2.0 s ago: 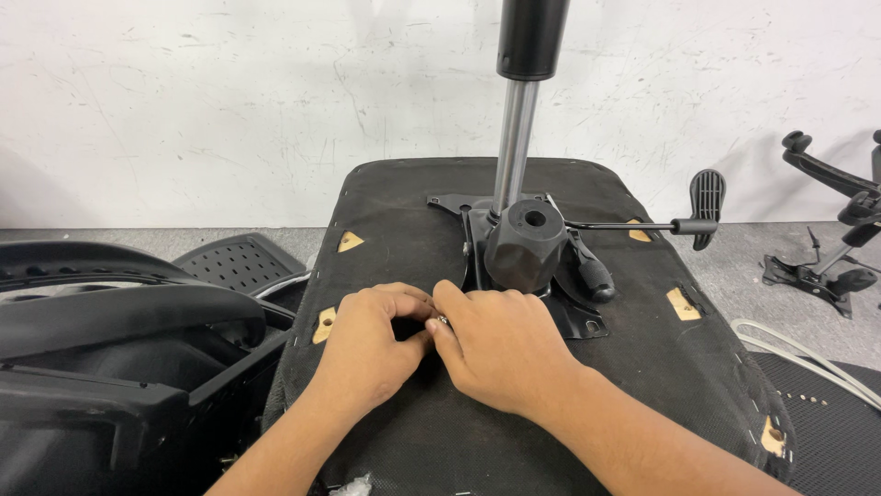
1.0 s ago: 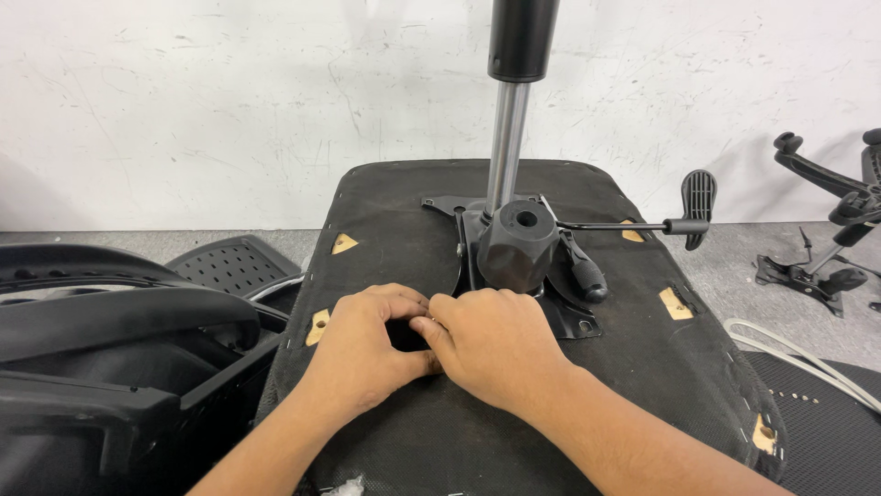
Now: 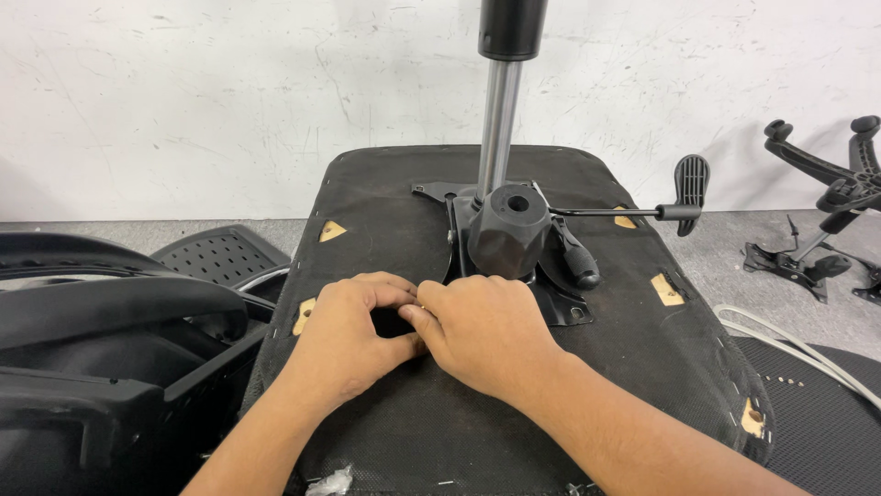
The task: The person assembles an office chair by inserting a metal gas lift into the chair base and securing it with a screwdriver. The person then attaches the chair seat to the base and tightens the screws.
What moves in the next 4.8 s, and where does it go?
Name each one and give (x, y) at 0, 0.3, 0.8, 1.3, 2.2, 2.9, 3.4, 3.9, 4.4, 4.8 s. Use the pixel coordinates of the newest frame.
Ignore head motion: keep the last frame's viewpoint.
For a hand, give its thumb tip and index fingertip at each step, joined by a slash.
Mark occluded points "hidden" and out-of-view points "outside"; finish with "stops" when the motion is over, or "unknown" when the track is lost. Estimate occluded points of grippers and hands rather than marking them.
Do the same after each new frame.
left hand: (423, 337)/(418, 311) (418, 343)/(418, 313) (425, 348)/(421, 310) (428, 356)/(422, 309) (425, 355)/(420, 313) (426, 354)/(421, 315) stops

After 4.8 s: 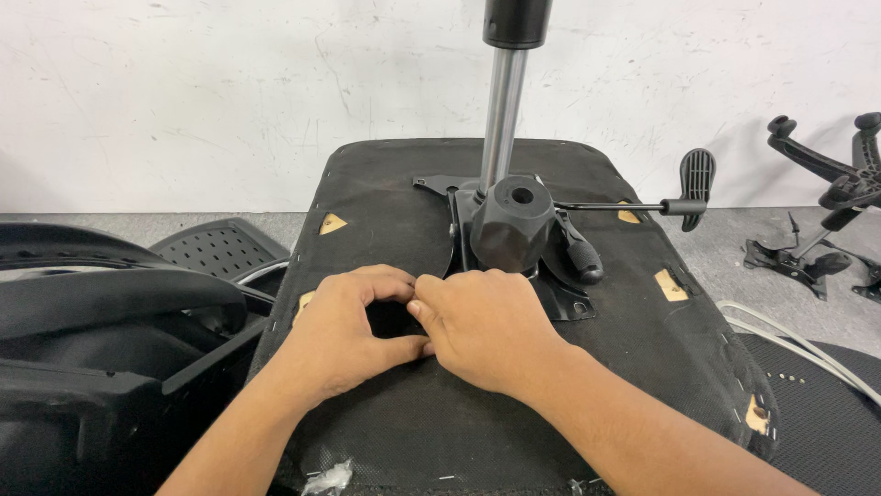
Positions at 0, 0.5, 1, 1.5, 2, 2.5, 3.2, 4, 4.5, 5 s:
left hand: (429, 343)/(420, 307) (421, 311)/(413, 302) (411, 306)/(409, 314) (411, 313)/(421, 304) (422, 314)/(422, 298) (427, 317)/(415, 306) (434, 353)/(417, 308) (453, 368)/(418, 304) (445, 363)/(418, 307) (443, 357)/(416, 308)
right hand: (416, 306)/(434, 314) (414, 302)/(450, 325) (420, 299)/(450, 323) (420, 302)/(446, 321) (425, 295)/(443, 303) (427, 312)/(425, 307) (424, 313)/(433, 308) (432, 311)/(426, 304) (417, 316)/(433, 303) (411, 308)/(433, 299)

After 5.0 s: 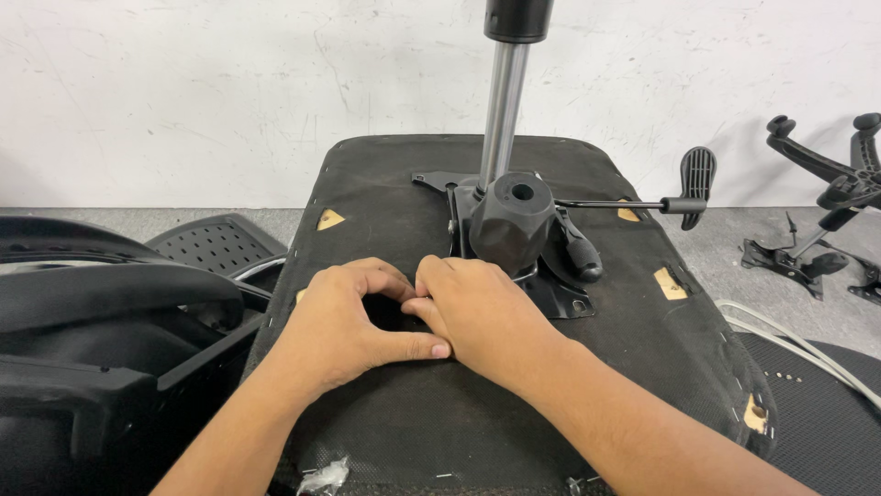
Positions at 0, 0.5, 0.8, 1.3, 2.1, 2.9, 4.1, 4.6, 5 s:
black-handled screwdriver: (580, 251) (580, 251) (580, 251) (580, 251) (580, 251) (580, 251) (580, 251) (569, 256) (563, 259)
left hand: (440, 355)/(413, 306) (440, 356)/(414, 306) (439, 352)/(414, 308) (439, 348)/(414, 310) (445, 345)/(406, 312) (440, 342)/(403, 304) (433, 325)/(419, 308) (425, 319)/(417, 308) (423, 320)/(417, 312)
right hand: (409, 306)/(431, 297) (414, 308)/(432, 303) (412, 307)/(440, 295) (421, 312)/(433, 304) (417, 311)/(435, 309) (426, 316)/(415, 303) (448, 301)/(444, 294) (572, 249)/(565, 243) (552, 271)/(553, 257)

